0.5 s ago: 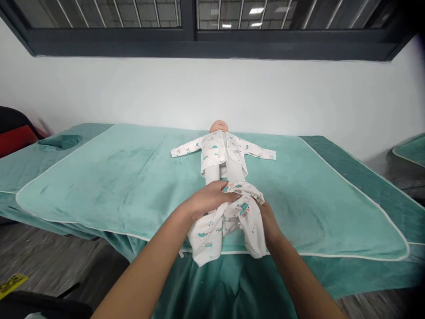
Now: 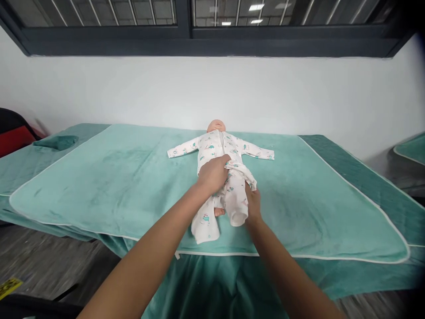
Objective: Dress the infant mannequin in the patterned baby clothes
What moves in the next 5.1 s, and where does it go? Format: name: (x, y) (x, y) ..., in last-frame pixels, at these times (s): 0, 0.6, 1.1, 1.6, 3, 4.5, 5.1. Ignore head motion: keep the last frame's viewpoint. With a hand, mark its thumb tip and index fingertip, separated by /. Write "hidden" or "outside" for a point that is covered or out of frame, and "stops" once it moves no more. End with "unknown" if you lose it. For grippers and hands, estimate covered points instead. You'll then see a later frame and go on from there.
patterned baby pants: (226, 197) (218, 187) (213, 189) (215, 189) (215, 187) (224, 200) (226, 227)
left hand: (225, 167)/(231, 166) (224, 160)/(222, 161) (219, 149)/(217, 155) (213, 153)/(212, 155) (218, 152)/(217, 155) (217, 177)/(216, 175) (204, 220)/(202, 219)
right hand: (242, 179)/(239, 177) (240, 168)/(243, 167) (214, 161)/(219, 165) (222, 159)/(219, 163) (218, 166)/(214, 166) (218, 181)/(211, 180) (215, 196)/(217, 196)

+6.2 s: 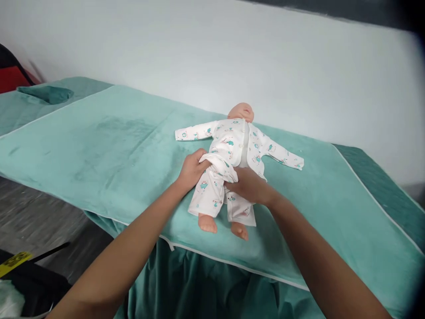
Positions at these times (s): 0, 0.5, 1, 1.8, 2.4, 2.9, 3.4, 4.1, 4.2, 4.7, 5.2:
patterned baby pants: (218, 189) (224, 190) (228, 195) (225, 189) (226, 197) (227, 196) (229, 199) (231, 183) (232, 179) (234, 183) (227, 184)
infant mannequin: (234, 161) (234, 161) (234, 161) (234, 161) (234, 161) (234, 161) (234, 161) (234, 161) (234, 161) (243, 147) (237, 149)
patterned baby shirt: (238, 143) (238, 143) (240, 134) (239, 140) stops
left hand: (210, 159)/(207, 163) (198, 164)/(202, 154) (228, 158)/(235, 152) (202, 160)/(206, 158) (206, 184)/(205, 183) (213, 163)/(212, 170) (219, 185)/(212, 187) (213, 142)/(209, 144) (213, 139)/(208, 140) (221, 150)/(221, 152) (211, 152)/(218, 149)
right hand: (225, 182)/(224, 183) (256, 173)/(255, 165) (243, 157)/(243, 161) (258, 175)/(256, 179) (253, 191)/(257, 188) (253, 191)/(257, 195) (257, 185)/(258, 187) (255, 158)/(255, 167) (256, 154)/(257, 166) (258, 171)/(257, 169) (251, 180)/(255, 176)

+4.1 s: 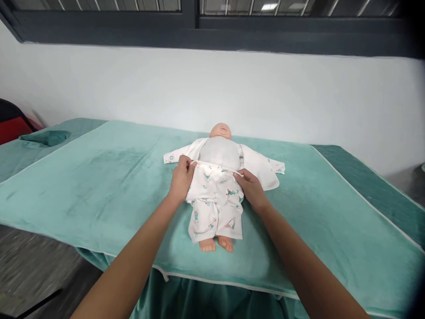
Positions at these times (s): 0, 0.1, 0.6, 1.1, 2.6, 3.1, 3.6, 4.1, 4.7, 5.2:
left hand: (195, 163)/(192, 165) (196, 160)/(192, 162) (203, 169)/(205, 171) (194, 172)/(202, 168) (200, 177)/(201, 170) (201, 172)/(202, 169) (198, 172)/(200, 168) (201, 176)/(198, 172) (197, 175)/(196, 167) (196, 164)/(194, 164)
right hand: (235, 172)/(237, 180) (235, 169)/(239, 179) (239, 184)/(239, 182) (234, 193)/(238, 189) (233, 176)/(233, 168) (238, 179)/(238, 173) (231, 178)/(235, 176) (232, 176)/(237, 167) (237, 171)/(236, 164) (237, 163)/(233, 163)

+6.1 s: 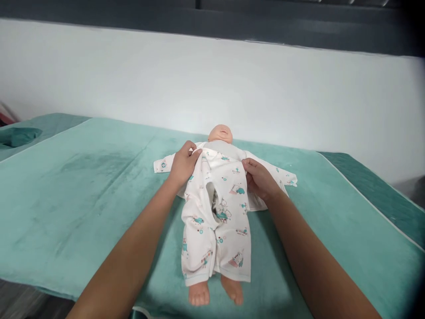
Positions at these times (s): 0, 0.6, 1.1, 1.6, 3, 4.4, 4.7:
patterned baby pants: (216, 217) (216, 219) (217, 215) (218, 213) (223, 215) stops
left hand: (201, 152)/(197, 157) (207, 152)/(205, 157) (204, 151)/(203, 155) (198, 174)/(198, 174) (204, 173)/(206, 167) (204, 180)/(207, 166) (204, 178)/(207, 167)
right hand: (242, 163)/(245, 170) (230, 160)/(235, 164) (234, 154)/(238, 157) (244, 171)/(241, 171) (234, 171)/(230, 169) (235, 172)/(232, 161) (235, 172)/(233, 166)

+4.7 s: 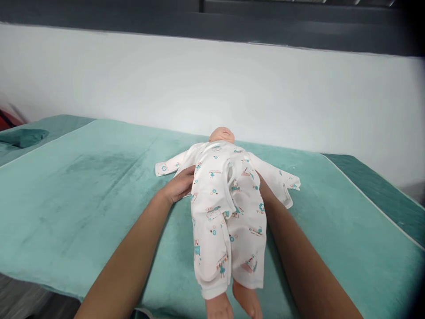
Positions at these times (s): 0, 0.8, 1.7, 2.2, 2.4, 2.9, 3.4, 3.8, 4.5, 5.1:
left hand: (207, 179)/(210, 168) (211, 175)/(212, 165) (210, 175)/(213, 171) (211, 171)/(213, 166) (212, 171)/(213, 166) (210, 172)/(212, 165) (211, 174)/(212, 163) (194, 174)/(196, 168) (208, 153)/(205, 156) (189, 212)/(193, 206)
right hand: (239, 173)/(236, 167) (241, 171)/(238, 164) (241, 171)/(240, 170) (240, 172)/(237, 165) (241, 172)/(239, 170) (242, 172)/(241, 171) (242, 173)/(240, 169) (252, 171)/(250, 166) (229, 152)/(234, 154) (257, 236)/(258, 218)

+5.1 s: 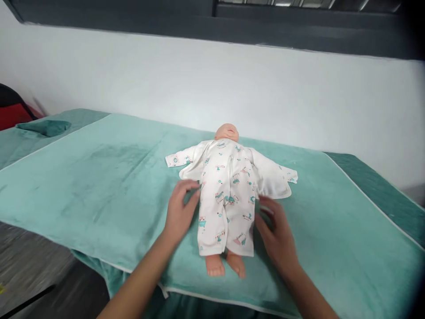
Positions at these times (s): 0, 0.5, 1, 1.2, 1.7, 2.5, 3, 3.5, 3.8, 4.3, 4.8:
left hand: (199, 192)/(201, 188) (203, 254)/(209, 248) (207, 270)/(214, 267) (209, 281)/(224, 272) (210, 287)/(229, 275) (199, 274)/(200, 276) (198, 274)/(203, 268) (187, 233)/(192, 223) (207, 187)/(210, 178) (211, 188)/(212, 186) (213, 188)/(216, 183)
right hand: (256, 214)/(257, 200) (250, 257)/(246, 250) (235, 277)/(231, 257) (225, 270)/(215, 262) (228, 279)/(221, 281) (248, 279)/(248, 282) (257, 290)/(254, 288) (265, 236)/(260, 224) (244, 198)/(238, 190) (240, 199)/(234, 191) (242, 198)/(236, 193)

